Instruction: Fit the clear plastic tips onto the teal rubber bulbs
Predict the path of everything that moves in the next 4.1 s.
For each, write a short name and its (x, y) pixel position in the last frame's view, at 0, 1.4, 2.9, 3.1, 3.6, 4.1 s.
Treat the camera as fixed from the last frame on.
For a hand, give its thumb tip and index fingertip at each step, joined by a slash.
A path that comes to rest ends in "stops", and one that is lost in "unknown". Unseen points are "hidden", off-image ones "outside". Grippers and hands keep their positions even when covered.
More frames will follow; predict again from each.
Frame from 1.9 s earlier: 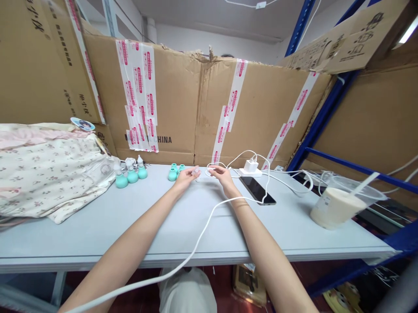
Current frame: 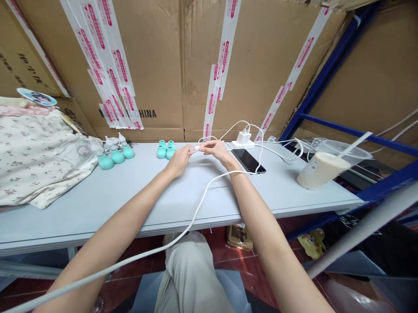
teal rubber bulb: (170, 153) (172, 148) (178, 145) (186, 149) (185, 149) (188, 155)
clear plastic tip: (197, 149) (199, 143) (198, 139) (201, 138) (197, 146) (195, 152)
left hand: (193, 150)/(196, 152) (178, 156)/(180, 151) (182, 140)/(180, 132) (188, 143)/(189, 142) (193, 149)/(191, 149) (196, 158)/(192, 157)
right hand: (198, 149)/(199, 149) (202, 139)/(201, 137) (202, 139)/(204, 138) (203, 139)/(203, 136) (193, 146)/(194, 144) (193, 155)/(192, 154)

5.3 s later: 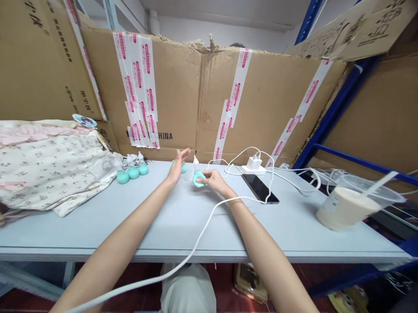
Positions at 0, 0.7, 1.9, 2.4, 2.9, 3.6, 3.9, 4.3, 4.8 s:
teal rubber bulb: (199, 179) (198, 176) (157, 169) stops
clear plastic tip: (196, 163) (196, 161) (154, 157) stops
clear plastic tip: hidden hidden (199, 176) (199, 176) (196, 169) (184, 160) (182, 158) (180, 158) (183, 161)
left hand: (179, 150)/(192, 150) (199, 171)/(198, 164) (157, 163)/(150, 150) (180, 161)/(181, 154) (199, 170)/(199, 169) (186, 162)/(186, 157) (183, 159)/(182, 156) (182, 160)/(181, 157) (184, 163)/(184, 160)
right hand: (194, 181)/(196, 180) (193, 180)/(193, 174) (204, 179)/(202, 170) (200, 177)/(199, 177) (201, 168)/(199, 170) (196, 172)/(195, 173) (191, 172)/(191, 174) (190, 173)/(189, 173) (190, 173)/(188, 172)

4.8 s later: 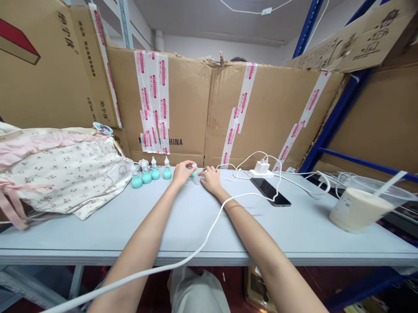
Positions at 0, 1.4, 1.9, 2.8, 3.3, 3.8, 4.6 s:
clear plastic tip: (194, 165) (184, 162) stops
left hand: (196, 168)/(195, 165) (186, 163)/(186, 161) stops
right hand: (201, 178)/(198, 176) (187, 181)/(188, 182) (189, 179)/(189, 181) (193, 179)/(193, 182) (203, 167)/(203, 167) (205, 171)/(196, 173) (202, 179)/(198, 179)

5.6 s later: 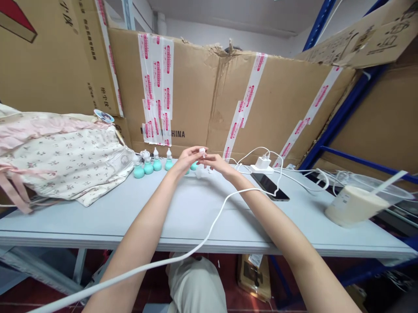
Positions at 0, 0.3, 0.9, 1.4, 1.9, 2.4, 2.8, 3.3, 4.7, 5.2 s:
clear plastic tip: (202, 151) (211, 160) (199, 154) (195, 157) (209, 165) (214, 172) (217, 169) stops
clear plastic collar: (210, 168) (210, 168) (210, 168) (212, 167) (213, 164) (218, 171) (221, 170) stops
left hand: (204, 151)/(205, 148) (215, 163)/(215, 160) (205, 157)/(203, 153) (201, 159)/(197, 156) (212, 171)/(208, 167) (219, 174)/(216, 173) (220, 170)/(217, 170) (221, 170)/(217, 168) stops
right hand: (200, 159)/(197, 160) (207, 164)/(206, 166) (208, 164)/(209, 162) (203, 167)/(204, 164) (213, 164)/(212, 164) (218, 172)/(217, 171) (220, 169)/(219, 168) (221, 169)/(221, 168) (223, 169)/(219, 165) (221, 169)/(216, 165)

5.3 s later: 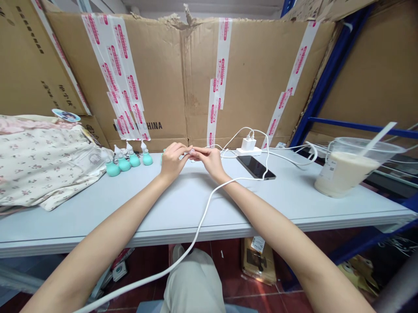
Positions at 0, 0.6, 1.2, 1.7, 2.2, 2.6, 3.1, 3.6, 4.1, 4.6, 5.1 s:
clear plastic collar: (194, 154) (195, 156) (196, 158) (196, 159) (196, 158) (196, 157) (200, 161) (199, 160) (196, 157) (197, 160) (194, 155)
left hand: (192, 151)/(192, 150) (196, 154)/(196, 155) (194, 153)/(194, 153) (195, 155)/(195, 154) (195, 155)/(197, 154) (195, 152)/(194, 153) (198, 157)/(200, 157) (196, 155)/(200, 153) (194, 154)/(195, 152) (193, 156)/(198, 153) (191, 152)/(193, 149)
right hand: (190, 152)/(189, 149) (197, 157)/(196, 154) (196, 153)/(193, 152) (195, 155)/(194, 154) (195, 155)/(194, 154) (195, 154)/(194, 153) (199, 159)/(199, 158) (198, 157)/(197, 156) (197, 154)/(194, 153) (197, 157)/(196, 156) (193, 150)/(192, 150)

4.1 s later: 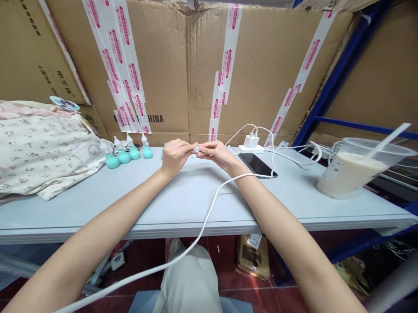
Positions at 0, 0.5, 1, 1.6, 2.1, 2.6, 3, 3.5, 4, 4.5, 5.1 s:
left hand: (196, 149)/(198, 146) (195, 151)/(200, 148) (193, 146)/(196, 144) (194, 149)/(196, 146) (195, 148)/(198, 144) (194, 147)/(197, 143) (194, 147)/(197, 142) (194, 147)/(196, 143) (196, 147)/(197, 143) (166, 134)/(168, 136) (164, 145)/(172, 138)
right hand: (199, 149)/(196, 147) (199, 151)/(198, 151) (195, 145)/(195, 145) (197, 148)/(195, 148) (198, 148)/(197, 146) (195, 146)/(195, 146) (195, 145)/(195, 146) (194, 145)/(194, 146) (198, 143)/(194, 145) (214, 158)/(214, 157) (186, 157)/(182, 152)

